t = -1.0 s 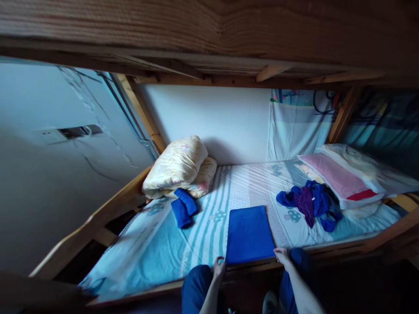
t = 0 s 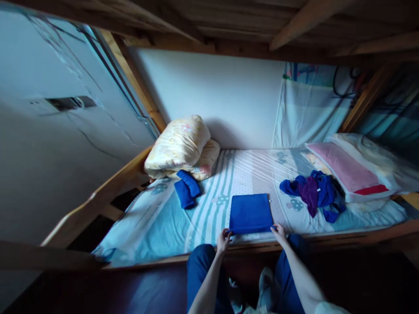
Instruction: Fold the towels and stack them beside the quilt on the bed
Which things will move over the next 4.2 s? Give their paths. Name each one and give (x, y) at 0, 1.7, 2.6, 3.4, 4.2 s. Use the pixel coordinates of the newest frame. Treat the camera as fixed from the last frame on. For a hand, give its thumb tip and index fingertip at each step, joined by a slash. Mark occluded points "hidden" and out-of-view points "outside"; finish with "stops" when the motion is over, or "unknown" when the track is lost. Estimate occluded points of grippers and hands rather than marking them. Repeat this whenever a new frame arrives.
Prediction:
left hand: (234, 228)/(231, 231) (232, 241)/(234, 233) (229, 249)/(236, 240) (229, 233)/(231, 231) (228, 232)/(228, 233)

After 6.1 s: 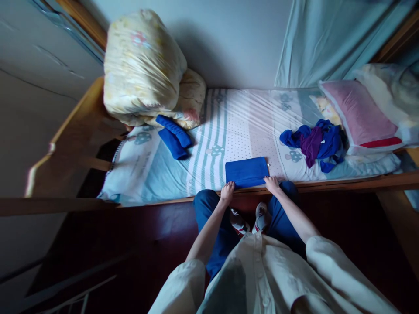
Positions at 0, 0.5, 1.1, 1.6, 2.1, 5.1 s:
left hand: (230, 188)/(235, 182) (228, 185)/(230, 179) (226, 180)/(226, 179) (225, 181)/(224, 180) (232, 185)/(233, 177) unknown
right hand: (267, 181)/(263, 179) (265, 176)/(263, 173) (264, 172)/(265, 174) (266, 172)/(265, 173) (261, 178)/(258, 173) (262, 170)/(265, 166)

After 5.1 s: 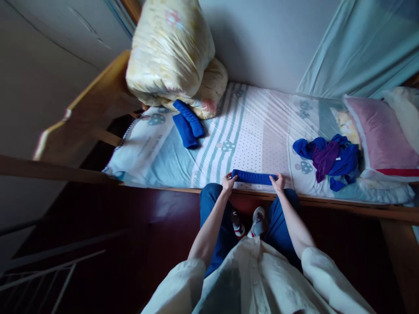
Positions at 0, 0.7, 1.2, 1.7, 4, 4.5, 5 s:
blue towel: (253, 178) (227, 156) (189, 139) (183, 145) (187, 141) stops
purple towel: (325, 159) (325, 159) (325, 159) (325, 159) (325, 159) (319, 168) (311, 179)
right hand: (270, 176)/(273, 173) (213, 155)/(218, 152) (161, 135)/(173, 131) (159, 144)/(168, 139) unknown

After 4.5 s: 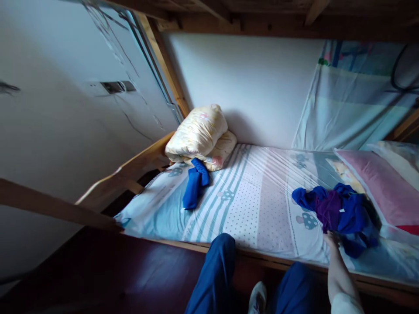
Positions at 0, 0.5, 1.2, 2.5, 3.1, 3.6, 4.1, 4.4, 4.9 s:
purple towel: (319, 219) (309, 232) (268, 290) outside outside outside outside outside outside

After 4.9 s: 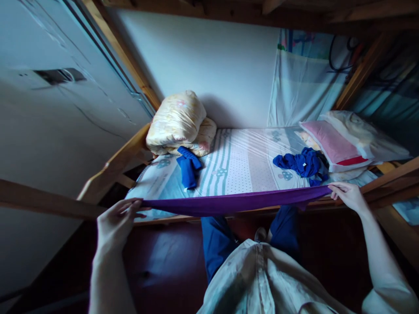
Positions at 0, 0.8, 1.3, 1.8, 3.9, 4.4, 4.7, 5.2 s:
purple towel: (232, 204) (243, 166) (238, 170) (240, 176) (236, 168) stops
left hand: (154, 201)/(140, 200) (175, 161)/(178, 159) (191, 189)/(195, 189) (200, 205)/(204, 205) (245, 190)/(244, 189) stops
right hand: (328, 185)/(326, 186) (302, 149)/(301, 151) (286, 177)/(282, 176) (285, 197)/(281, 195) (275, 162)/(277, 160) (264, 170)/(265, 165) (269, 167)/(271, 162) (269, 180)/(272, 174)

